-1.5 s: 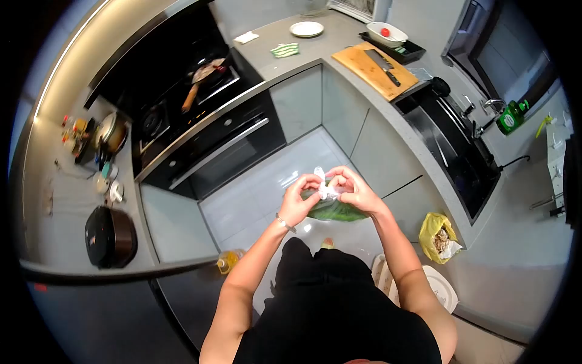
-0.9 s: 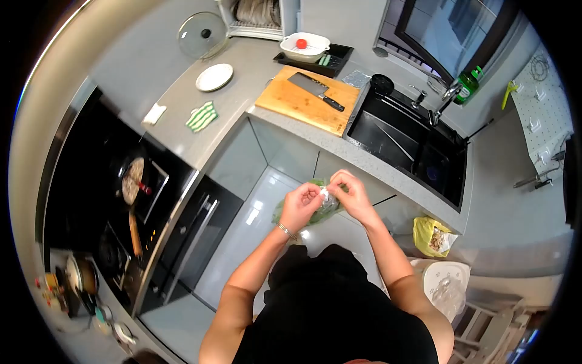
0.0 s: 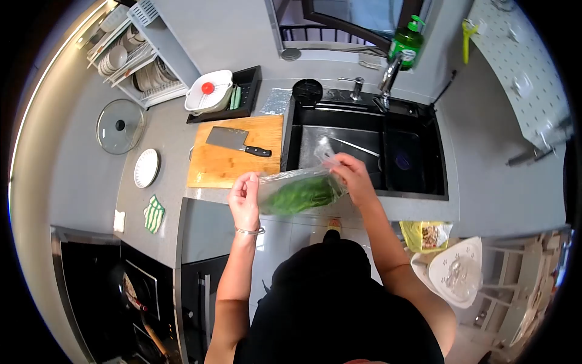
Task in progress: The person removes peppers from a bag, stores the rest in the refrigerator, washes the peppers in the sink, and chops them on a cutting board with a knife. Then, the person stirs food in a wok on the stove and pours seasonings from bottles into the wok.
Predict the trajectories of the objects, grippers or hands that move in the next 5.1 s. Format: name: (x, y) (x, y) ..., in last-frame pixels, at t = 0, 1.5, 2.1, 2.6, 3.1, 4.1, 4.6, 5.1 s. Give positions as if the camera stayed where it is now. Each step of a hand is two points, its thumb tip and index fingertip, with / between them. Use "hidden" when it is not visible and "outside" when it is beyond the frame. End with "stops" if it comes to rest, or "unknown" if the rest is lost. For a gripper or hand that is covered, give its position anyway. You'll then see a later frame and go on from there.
long green pepper: hidden hidden (366, 193) (351, 174) (376, 167) (425, 158) (397, 150) (397, 150)
left hand: (255, 178)/(255, 175) (265, 198)/(258, 185) (272, 220)/(267, 193) (276, 217)/(274, 194) (279, 217)/(282, 199) (278, 215)/(276, 189) (271, 216)/(257, 181) (254, 185)/(247, 162)
right hand: (333, 169)/(327, 170) (307, 201)/(305, 189) (379, 189)/(382, 170) (359, 166)/(361, 148) (384, 168)/(390, 155) (418, 154)/(425, 143) (339, 202)/(331, 177) (333, 159)/(322, 166)

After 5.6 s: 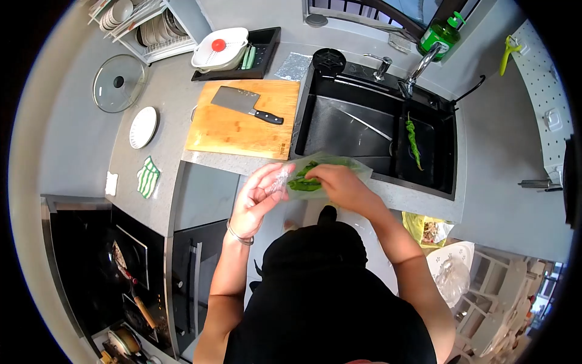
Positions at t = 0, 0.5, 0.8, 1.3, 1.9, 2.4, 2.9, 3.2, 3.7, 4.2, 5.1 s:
clear plastic bag of green peppers: (314, 178) (307, 180) (305, 178) (315, 174) (335, 169) (346, 154) (343, 147) (338, 156) (341, 184) (367, 212) (324, 177)
long green pepper: (413, 141) (413, 141) (413, 141) (413, 141) (413, 141) (413, 141) (419, 138) (438, 136) (442, 146) (456, 154) (426, 146)
long green pepper: hidden hidden (340, 172) (379, 151) (463, 151) (408, 145) stops
left hand: (280, 196)/(278, 164) (279, 198)/(274, 165) (286, 195)/(280, 159) (289, 196)/(285, 154) (290, 191)/(282, 145) (305, 170)/(284, 133) (307, 162)/(276, 130) (290, 172)/(272, 135) (274, 201)/(270, 148) (330, 205)/(318, 123) (283, 205)/(274, 142)
right hand: (323, 180)/(312, 176) (307, 176)/(303, 172) (351, 177)/(341, 162) (412, 156)/(408, 143) (477, 160)/(479, 156) (425, 137)/(426, 133) (415, 138)/(421, 135) (435, 137)/(442, 136) (436, 149)/(443, 141) (443, 158)/(453, 148) (426, 149)/(436, 137)

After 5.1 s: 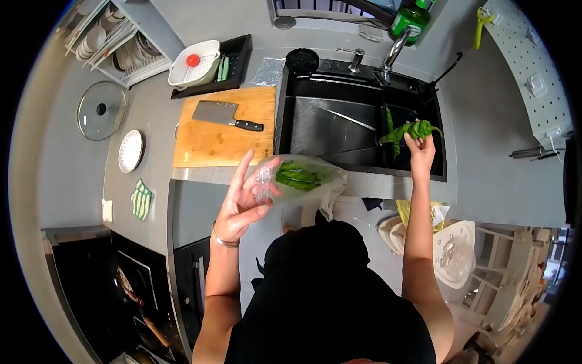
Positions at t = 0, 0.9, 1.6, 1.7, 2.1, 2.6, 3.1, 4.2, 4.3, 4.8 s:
clear plastic bag of green peppers: (302, 178) (287, 182) (323, 204) (318, 196) (298, 193) (266, 194) (275, 188) (278, 309) (287, 327) outside
long green pepper: (406, 132) (298, 181) hidden hidden hidden hidden hidden hidden hidden hidden
left hand: (265, 211)/(249, 150) (248, 197)/(228, 148) (320, 177)/(327, 170) (304, 162)/(308, 154) (274, 175)/(275, 167) (274, 162)/(281, 160) (244, 171)/(244, 172) (261, 307)/(245, 296) (264, 323)/(247, 317) outside
right hand: (408, 135)/(416, 121) (332, 190)/(333, 181) (287, 179)/(288, 166) (296, 162)/(294, 172) (289, 165)/(290, 172) (280, 169)/(283, 167) (310, 158)/(314, 171) (266, 307)/(263, 307) (261, 322)/(256, 323) outside

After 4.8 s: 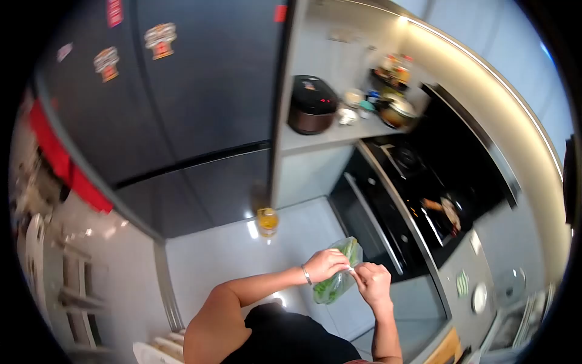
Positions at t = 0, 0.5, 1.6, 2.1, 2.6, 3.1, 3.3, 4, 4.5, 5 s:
clear plastic bag of green peppers: (335, 276) (234, 225) (131, 213) (135, 214) (174, 192) (204, 205) (195, 205) (230, 208) (238, 212) (201, 192)
dark gray right refrigerator door: (209, 77) (209, 77) (205, 69) (218, 86) (291, 73) (292, 45) stops
dark gray left refrigerator door: (100, 96) (100, 96) (100, 96) (100, 96) (100, 96) (100, 96) (100, 96) (103, 78) (96, 81) (46, 137)
left hand: (346, 265)/(345, 266) (218, 225)/(216, 205) (124, 215)/(124, 216) (127, 213)/(127, 214) (167, 189)/(168, 187) (192, 195)/(194, 194) (195, 194)/(198, 194) (168, 165)/(168, 164) (159, 200)/(159, 200) (124, 258)/(126, 255)
right hand: (353, 273)/(359, 274) (237, 209)/(235, 216) (198, 158)/(197, 157) (209, 184)/(209, 180) (290, 210)/(283, 212) (257, 209)/(261, 211) (199, 207)/(199, 190) (233, 210)/(236, 210) (242, 214)/(243, 215) (208, 190)/(210, 192)

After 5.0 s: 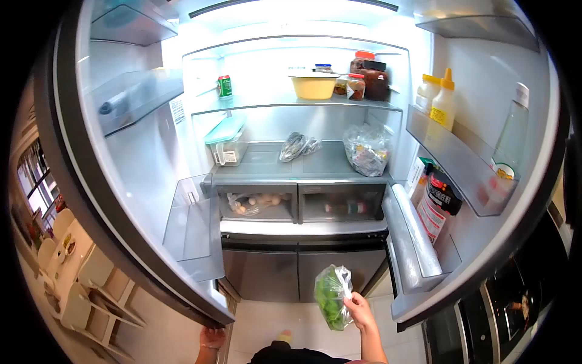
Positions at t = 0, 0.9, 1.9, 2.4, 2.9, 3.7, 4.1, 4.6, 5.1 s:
clear plastic bag of green peppers: (333, 297) (270, 145) (266, 147) hidden hidden hidden hidden hidden hidden
dark gray right refrigerator door: (464, 168) (464, 168) (464, 168) (470, 184) (446, 187) (381, 145) (381, 145) hidden hidden
dark gray left refrigerator door: (132, 164) (114, 176) (122, 197) (208, 146) (222, 122) hidden hidden hidden hidden
left hand: (204, 323)/(207, 321) (164, 292)/(171, 290) (206, 324)/(212, 322) (264, 270)/(277, 277) (273, 239)/(277, 243) (315, 243)/(319, 242) (353, 331)/(360, 326) outside unknown
right hand: (345, 299)/(346, 301) (275, 135)/(276, 137) (395, 343)/(394, 343) (416, 318)/(410, 319) (364, 319)/(358, 318) (330, 339)/(332, 341) outside outside unknown

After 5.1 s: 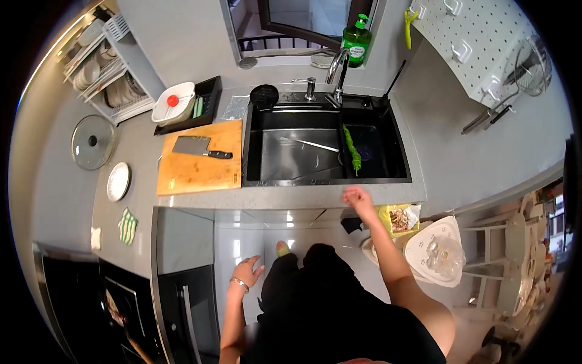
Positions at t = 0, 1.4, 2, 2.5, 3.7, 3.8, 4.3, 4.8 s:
long green pepper: (352, 150) (310, 140) (286, 138) (278, 143) (295, 120) (293, 120) (289, 117) (289, 131)
left hand: (263, 267)/(258, 256) (309, 125)/(320, 139) (293, 117)/(291, 123) (288, 126)/(287, 130) (298, 110)/(296, 115) (296, 109)/(295, 115) (295, 111)/(289, 117) (292, 122)/(294, 127)
right hand: (348, 195)/(346, 190) (328, 150)/(333, 156) (294, 137)/(295, 139) (291, 139)/(293, 141) (304, 130)/(303, 131) (300, 129)/(300, 131) (296, 131)/(297, 134) (301, 145)/(303, 149)

